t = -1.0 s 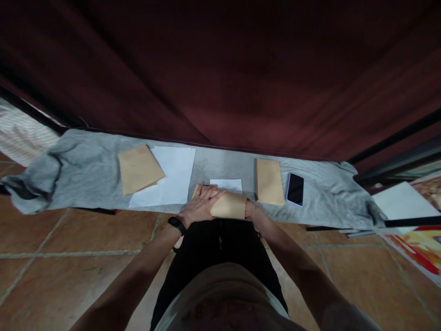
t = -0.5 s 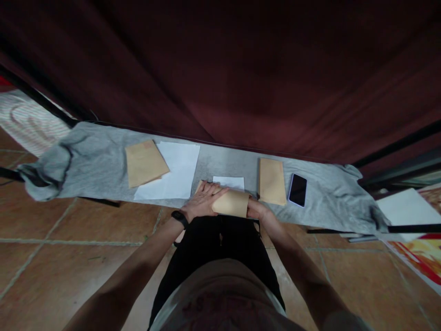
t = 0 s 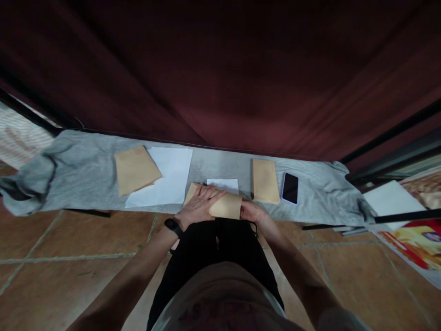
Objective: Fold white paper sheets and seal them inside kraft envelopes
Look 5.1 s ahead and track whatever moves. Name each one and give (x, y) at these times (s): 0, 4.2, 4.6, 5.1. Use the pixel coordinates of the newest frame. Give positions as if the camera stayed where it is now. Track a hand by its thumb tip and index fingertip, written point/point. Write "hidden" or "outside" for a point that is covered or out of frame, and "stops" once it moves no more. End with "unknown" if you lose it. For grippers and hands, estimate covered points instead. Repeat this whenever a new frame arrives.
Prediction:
kraft envelope: (216, 202) (206, 200) (206, 198) (190, 191)
left hand: (215, 219)/(224, 191) (201, 212)/(210, 185) (204, 214)/(213, 186) (196, 202)/(199, 175)

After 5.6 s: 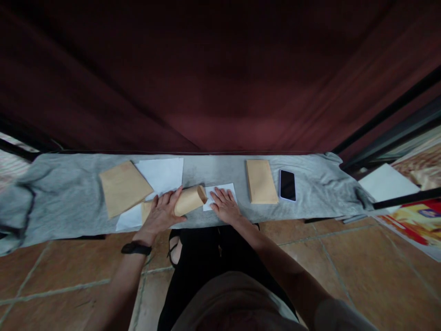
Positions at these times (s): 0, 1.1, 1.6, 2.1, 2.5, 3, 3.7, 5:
kraft envelope: (176, 204) (176, 204) (177, 203) (176, 203) (175, 203) (179, 201) (191, 201) (202, 192)
left hand: (183, 216)/(181, 188) (183, 216)/(182, 187) (184, 216)/(183, 187) (184, 216)/(183, 187) (185, 215)/(183, 187) (188, 214)/(188, 186) (198, 214)/(199, 186) (202, 208)/(204, 185)
right hand: (212, 206)/(211, 194) (229, 199)/(237, 191) (236, 197)/(237, 195) (240, 195)/(239, 195) (233, 196)/(231, 196) (226, 194)/(226, 200) (218, 198)/(217, 205) (223, 200)/(224, 200)

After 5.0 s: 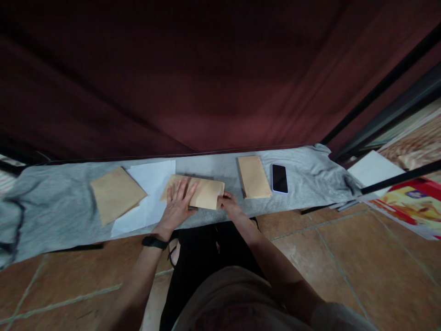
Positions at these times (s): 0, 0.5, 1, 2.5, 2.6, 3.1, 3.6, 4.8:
kraft envelope: (196, 192) (203, 184) (204, 187) stops
left hand: (196, 208)/(195, 185) (212, 202)/(209, 204) (206, 204)/(204, 200) (217, 191)/(219, 181) (217, 196)/(219, 185) (214, 222)/(218, 207) (210, 222)/(217, 210) (205, 215)/(209, 211)
right hand: (216, 198)/(217, 198) (218, 201)/(220, 200) (221, 201)/(224, 201) (220, 207)/(214, 202) (220, 208)/(214, 203) (223, 206)/(216, 203) (209, 186)/(206, 178) (220, 209)/(215, 208)

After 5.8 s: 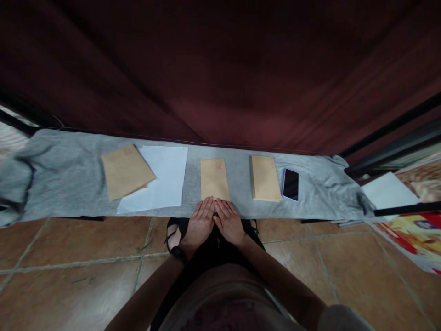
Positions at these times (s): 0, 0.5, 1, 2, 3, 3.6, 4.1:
left hand: (211, 217)/(217, 202) (209, 211)/(210, 202) (210, 198)/(202, 186) (210, 199)/(207, 190) (227, 175)/(230, 166) (226, 199)/(233, 190) (223, 220)/(230, 201)
right hand: (215, 218)/(213, 204) (226, 214)/(223, 203) (221, 208)/(222, 202) (226, 201)/(221, 202) (227, 210)/(222, 201) (231, 208)/(225, 203) (230, 208)/(226, 204)

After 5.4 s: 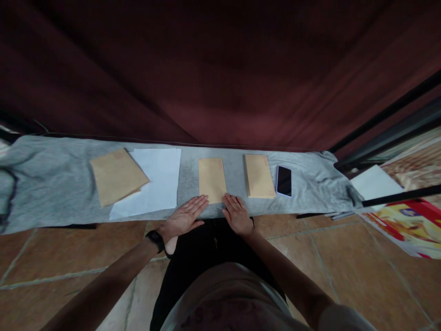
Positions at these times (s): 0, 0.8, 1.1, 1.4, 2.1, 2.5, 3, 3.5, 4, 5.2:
left hand: (203, 221)/(209, 203) (203, 222)/(209, 203) (203, 221)/(208, 203) (202, 222)/(208, 203) (202, 220)/(210, 204) (203, 219)/(211, 204) (200, 217)/(207, 204) (221, 218)/(224, 201) (214, 219)/(215, 202) (215, 217)/(217, 201)
right hand: (224, 210)/(222, 198) (215, 174)/(217, 164) (212, 182)/(215, 169) (210, 184)/(205, 175) (206, 183)/(202, 173) (212, 206)/(207, 196) (227, 215)/(221, 203) (228, 214)/(222, 202) (226, 213)/(221, 203) (222, 215)/(218, 203)

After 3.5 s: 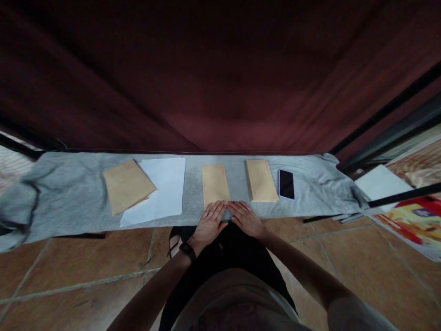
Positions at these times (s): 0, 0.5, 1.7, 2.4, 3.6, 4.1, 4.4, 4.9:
kraft envelope: (216, 187) (216, 187) (216, 187) (216, 187) (215, 184) (221, 177) (223, 177) (226, 177)
left hand: (225, 223)/(228, 206) (219, 224)/(219, 207) (219, 222)/(221, 206) (220, 220)/(218, 208) (217, 199)/(217, 202) (216, 201)/(218, 201) (216, 196)/(219, 194) (225, 191)/(228, 185)
right hand: (232, 218)/(226, 207) (230, 218)/(225, 208) (226, 220)/(222, 208) (231, 210)/(230, 202) (224, 196)/(226, 199) (228, 193)/(231, 193) (229, 192)/(233, 193) (237, 193)/(238, 188)

